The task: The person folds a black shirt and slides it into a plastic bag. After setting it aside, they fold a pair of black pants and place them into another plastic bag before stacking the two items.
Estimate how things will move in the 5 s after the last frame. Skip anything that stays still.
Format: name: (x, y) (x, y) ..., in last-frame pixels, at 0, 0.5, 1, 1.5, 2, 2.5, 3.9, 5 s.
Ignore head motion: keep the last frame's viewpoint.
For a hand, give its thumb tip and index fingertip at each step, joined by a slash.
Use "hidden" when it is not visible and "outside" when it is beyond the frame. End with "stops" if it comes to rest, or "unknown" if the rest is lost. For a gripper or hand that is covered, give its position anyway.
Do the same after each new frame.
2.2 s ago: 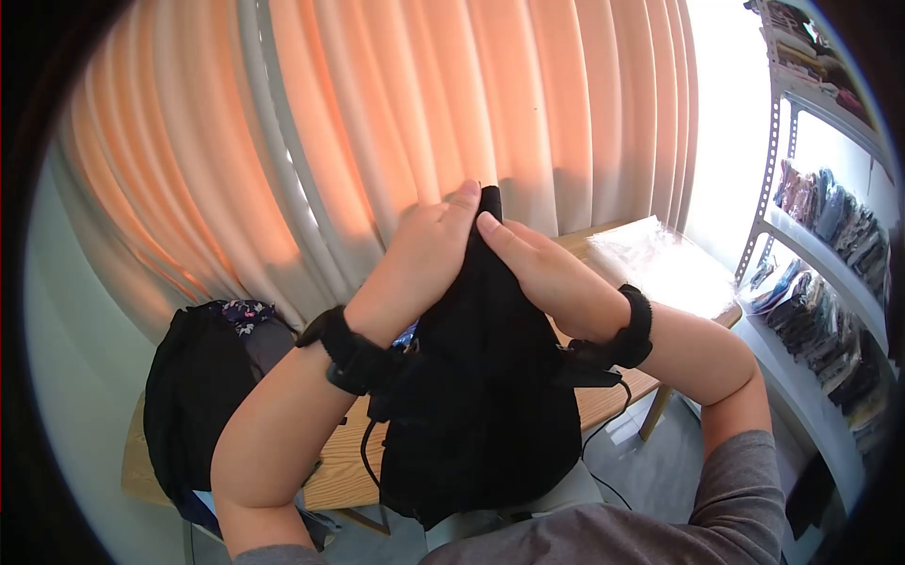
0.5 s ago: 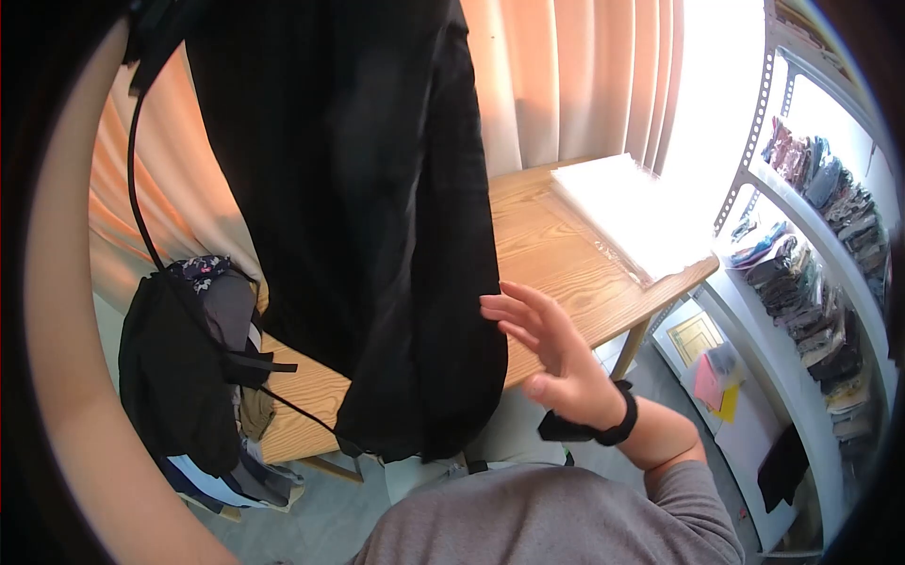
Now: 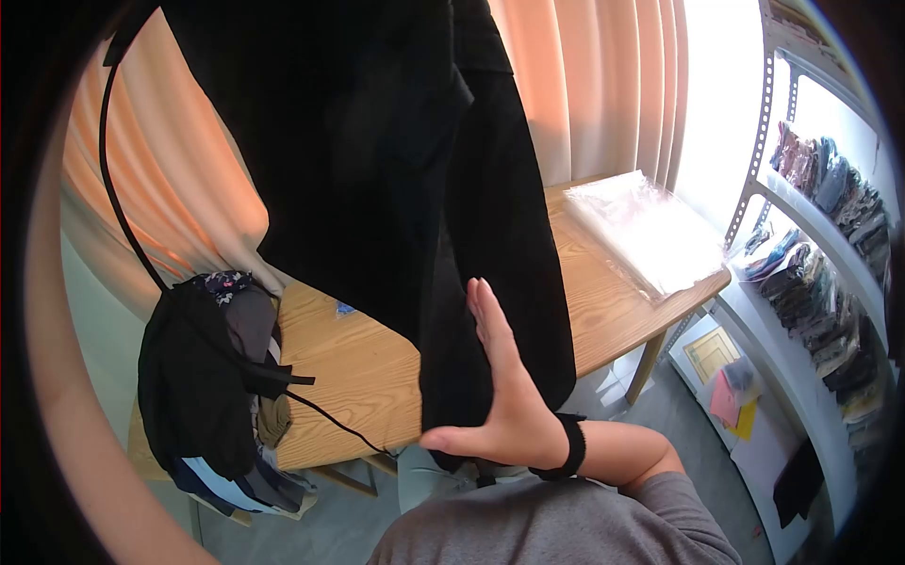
black pants: hidden (371, 211) (375, 241) (335, 276) (291, 322) (316, 337) (449, 348) (453, 348)

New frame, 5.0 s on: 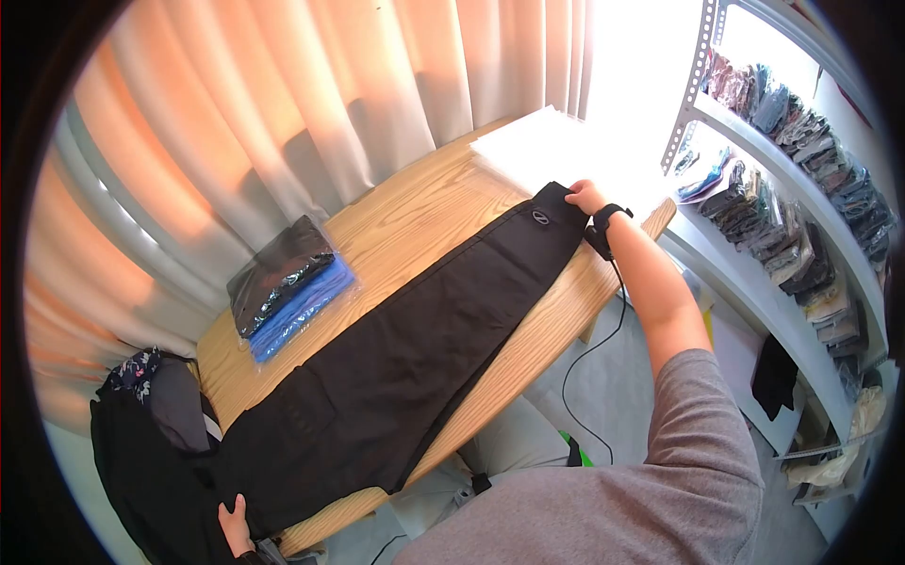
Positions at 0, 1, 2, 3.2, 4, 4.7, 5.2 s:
black pants: (396, 367) (352, 411) (362, 417) (388, 400) (420, 377) stops
left hand: (238, 495)/(225, 500) (388, 487)/(358, 458) (340, 508)/(335, 493) (406, 475)/(389, 441) (415, 484)/(396, 449) (415, 480)/(393, 444) unknown
right hand: (562, 196)/(567, 190) (437, 443)/(400, 414) (456, 415)/(440, 411) (513, 352)/(525, 347) (596, 240)/(595, 250) (603, 236)/(605, 229) (599, 256)/(608, 245)

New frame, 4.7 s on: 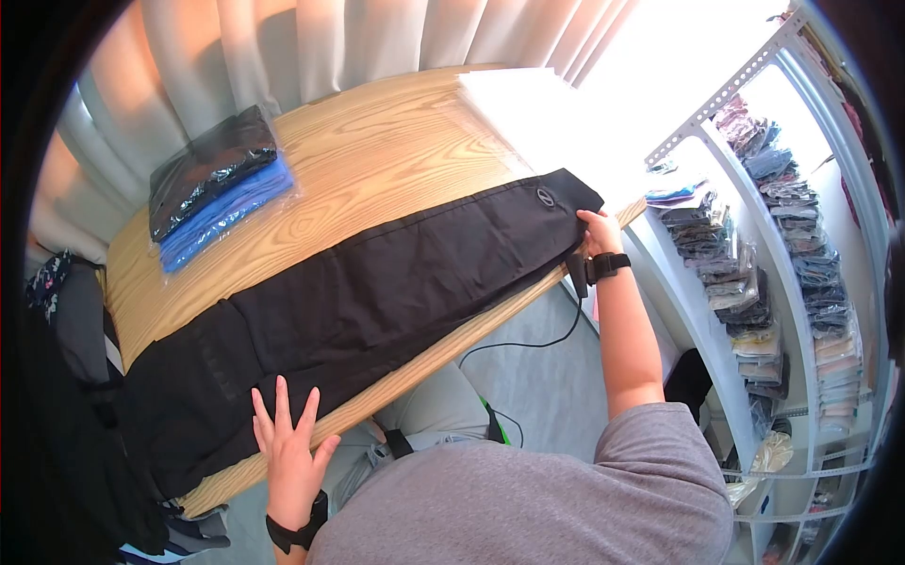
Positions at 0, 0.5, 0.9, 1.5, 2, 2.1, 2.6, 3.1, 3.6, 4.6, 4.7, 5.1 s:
black pants: (349, 311) (351, 310) (354, 311) (353, 311) (349, 311) (342, 313) (318, 322) (298, 338) (273, 356) (215, 391) stops
right hand: (577, 209)/(579, 203) (573, 227)/(584, 220) (545, 255)/(537, 247) (564, 210)/(549, 215) (480, 277)/(480, 245) (463, 306)/(455, 268) (481, 303)/(463, 270) (489, 275)/(467, 268) (389, 338)/(389, 297) (300, 447)/(251, 411) (302, 446)/(253, 410) (299, 444)/(258, 408)

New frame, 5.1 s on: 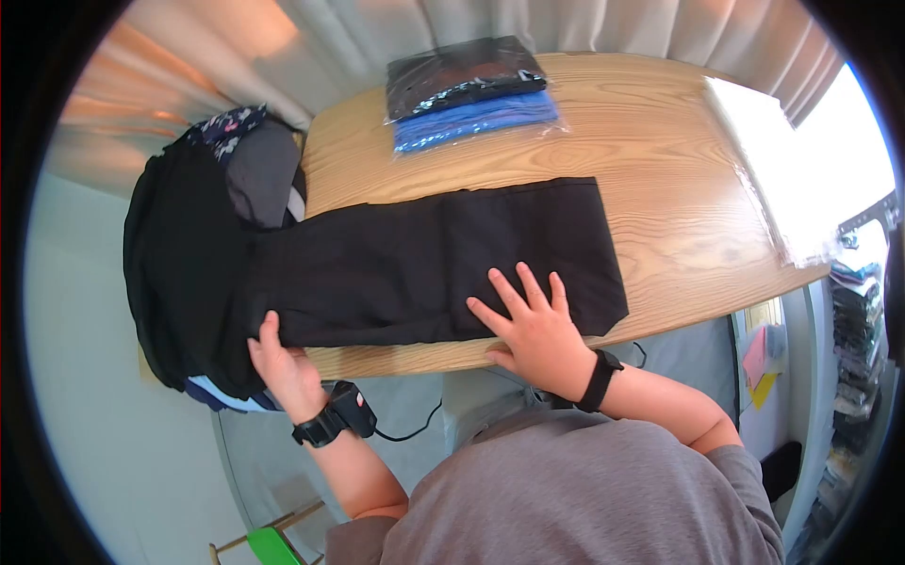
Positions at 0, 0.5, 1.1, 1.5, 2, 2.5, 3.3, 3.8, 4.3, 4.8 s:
black pants: (431, 268) (541, 232) (535, 250) (525, 252) (538, 255) (536, 260) (560, 266) (569, 256) stops
clear plastic bag: hidden hidden hidden hidden hidden hidden hidden hidden (784, 176) (763, 174)
left hand: (272, 313)/(262, 300) (559, 311)/(574, 267) (478, 339)/(498, 282) (479, 339)/(495, 282) (446, 338)/(481, 288) (493, 265)/(492, 198) (501, 279)/(491, 209) (510, 360)/(532, 302) unknown
right hand: (494, 352)/(475, 303) (487, 347)/(489, 321) (623, 257)/(629, 245) (599, 238)/(595, 250) (619, 269)/(603, 262) (614, 275)/(605, 277) (626, 272)/(621, 271) (790, 236)/(788, 233) (798, 238)/(793, 237) (744, 180)/(735, 171)

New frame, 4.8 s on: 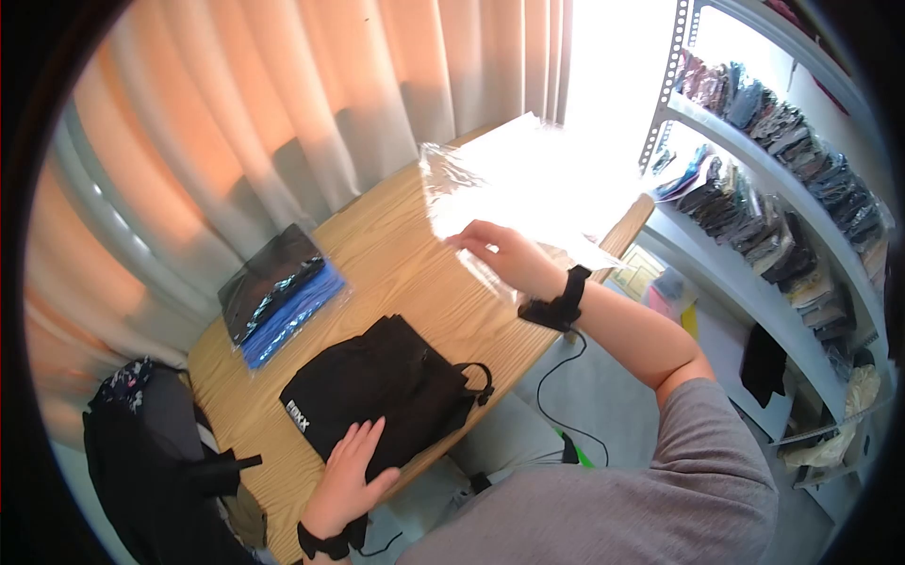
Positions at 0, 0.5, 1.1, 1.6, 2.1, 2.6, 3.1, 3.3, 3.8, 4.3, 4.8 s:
black pants: (376, 391) (376, 391) (376, 391) (396, 407) (490, 377) (542, 357) (497, 374) (468, 396) (439, 434) (414, 429) (399, 438)
clear plastic bag: (502, 212) (369, 315) (316, 336) (316, 336) (316, 336) (341, 327) (327, 336) (323, 338) (314, 338) (298, 348) (284, 366)
left hand: (398, 475)/(380, 420) (329, 371)/(330, 341) (259, 416)/(245, 401) (395, 457)/(384, 432) (477, 453)/(473, 458) (429, 416)/(411, 383) (395, 431)/(376, 400) (371, 421)/(359, 395) (338, 426)/(335, 388) (333, 449)/(334, 411) (330, 476)/(332, 445)
right hand: (464, 247)/(458, 243) (370, 401)/(349, 389) (465, 461)/(452, 454) (478, 438)/(463, 435) (545, 359)/(525, 358) (603, 337)/(576, 333) (570, 342)/(534, 346) (534, 365)/(501, 364) (458, 381)/(443, 392) (426, 379)/(415, 396) (408, 387)/(396, 404)

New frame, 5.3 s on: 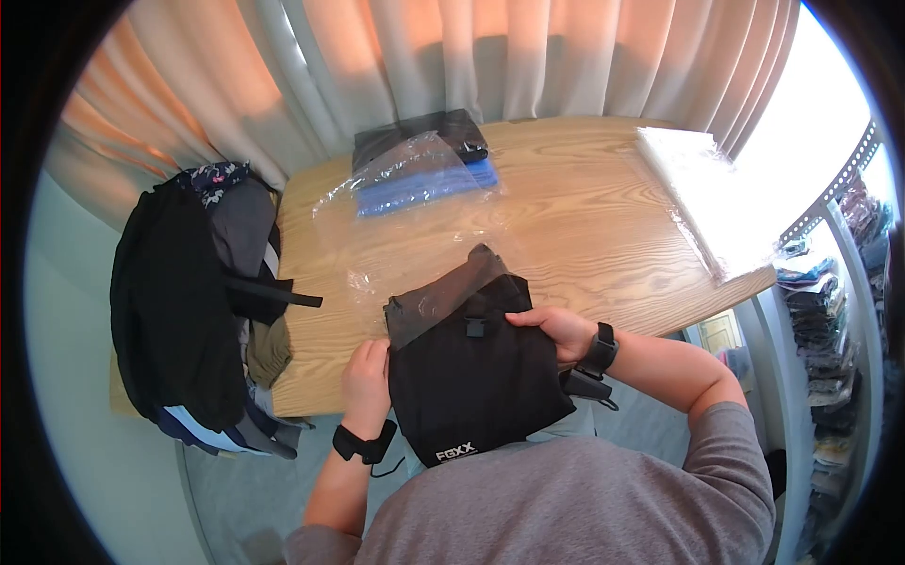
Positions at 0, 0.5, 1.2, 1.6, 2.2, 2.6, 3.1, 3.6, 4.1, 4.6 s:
black pants: (474, 360) (467, 350) (455, 334) (459, 354) (444, 303) (493, 319) (466, 304) (467, 308) (455, 288) (453, 309)
clear plastic bag: (407, 233) (392, 235) (369, 244) (383, 244) (359, 241) (416, 238) (386, 241) (387, 246) (376, 244) (372, 251)
left hand: (385, 355)/(387, 344) (381, 362)/(382, 354) (376, 368)/(377, 360) (380, 366)/(378, 353) (381, 369)/(381, 345) (419, 367)/(425, 345) (411, 367)/(413, 344) (413, 367)/(406, 350) (410, 353)/(406, 340) (392, 369)/(386, 358)
right hand: (512, 310)/(489, 322) (505, 305)/(488, 307) (491, 293)/(477, 292) (520, 362)/(501, 307) (499, 290)/(472, 261) (553, 318)/(537, 304) (517, 313)/(504, 298) (481, 391)/(434, 376) (474, 350)/(424, 332) (500, 289)/(502, 262)

